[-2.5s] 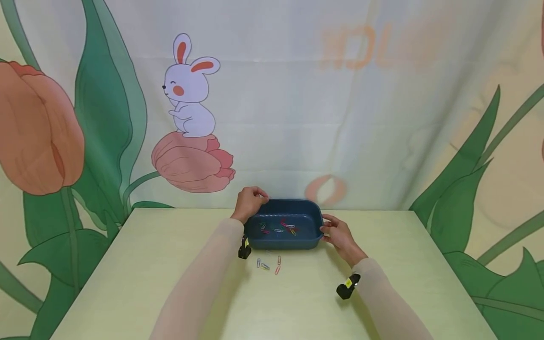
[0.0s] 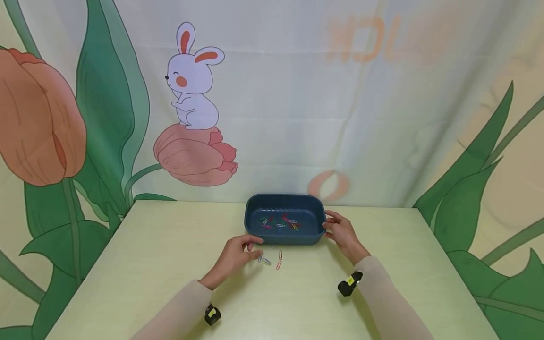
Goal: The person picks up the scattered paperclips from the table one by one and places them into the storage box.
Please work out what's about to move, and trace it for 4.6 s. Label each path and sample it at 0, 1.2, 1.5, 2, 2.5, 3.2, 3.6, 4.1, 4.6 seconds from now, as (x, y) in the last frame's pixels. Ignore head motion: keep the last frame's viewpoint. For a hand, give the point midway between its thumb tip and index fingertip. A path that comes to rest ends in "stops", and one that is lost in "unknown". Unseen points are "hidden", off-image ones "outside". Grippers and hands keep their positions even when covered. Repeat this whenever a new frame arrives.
yellow paperclip: (266, 260) (266, 263) (267, 263) (264, 259) (266, 239) (269, 210) (272, 199) (275, 195) (269, 212)
left hand: (259, 240) (259, 255) (259, 255) (258, 251) (258, 234) (261, 208) (265, 197) (269, 192) (268, 185)

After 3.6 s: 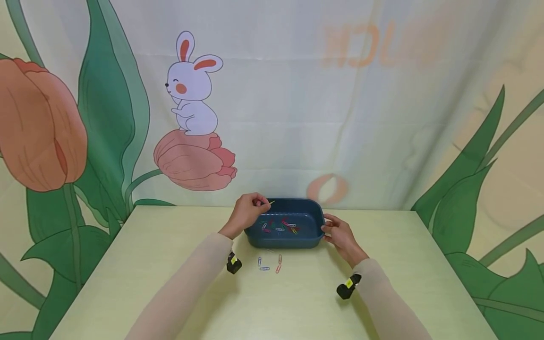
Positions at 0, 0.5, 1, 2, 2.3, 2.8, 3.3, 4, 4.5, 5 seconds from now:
yellow paperclip: (271, 203) (274, 199) (268, 216) stops
left hand: (264, 201) (268, 196) (267, 189) (265, 198) (265, 205) (263, 229) (261, 252) (259, 256) stops

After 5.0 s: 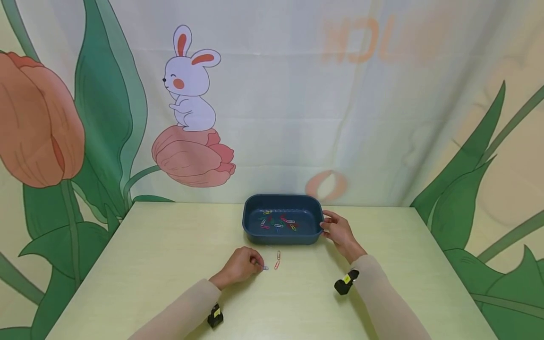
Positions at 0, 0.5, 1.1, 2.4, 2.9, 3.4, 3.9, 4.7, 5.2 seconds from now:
blue paperclip: (265, 268) (267, 260) (268, 239) (277, 202) (277, 199) (276, 214) stops
left hand: (257, 257) (259, 249) (261, 231) (269, 198) (269, 196) (268, 191) (272, 193) (264, 208) (258, 218)

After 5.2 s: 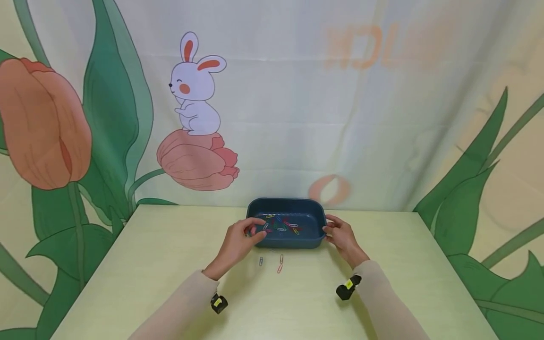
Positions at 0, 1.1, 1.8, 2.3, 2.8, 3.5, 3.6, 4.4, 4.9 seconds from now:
blue paperclip: (261, 262) (261, 262) (261, 260) (262, 265) (262, 266) (266, 245) (266, 239) (279, 216) (284, 206)
left hand: (261, 222) (255, 249) (257, 252) (256, 255) (255, 256) (258, 237) (259, 232) (269, 211) (275, 202)

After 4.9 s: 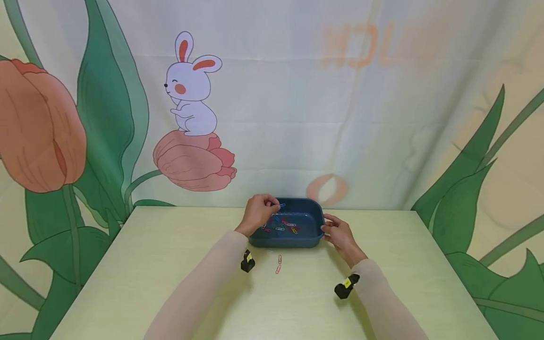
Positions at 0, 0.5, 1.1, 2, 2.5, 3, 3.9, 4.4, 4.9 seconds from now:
blue paperclip: (282, 206) (286, 202) (279, 220) stops
left hand: (273, 202) (277, 199) (277, 196) (271, 224) (270, 244) (273, 253) (271, 258) (270, 260) (267, 256)

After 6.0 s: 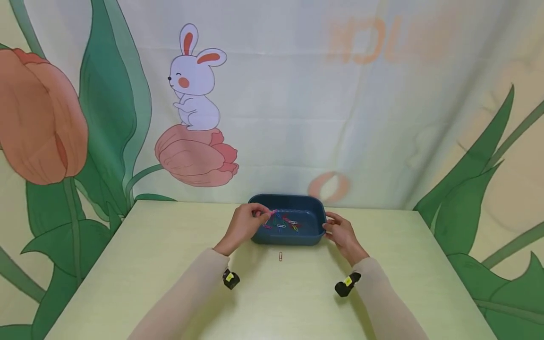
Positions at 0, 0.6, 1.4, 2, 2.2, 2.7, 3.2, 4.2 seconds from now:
pink paperclip: (273, 213) (280, 199) (279, 219) stops
left hand: (265, 210) (271, 198) (271, 193) (268, 196) (266, 199) (267, 213) (271, 230) (274, 246)

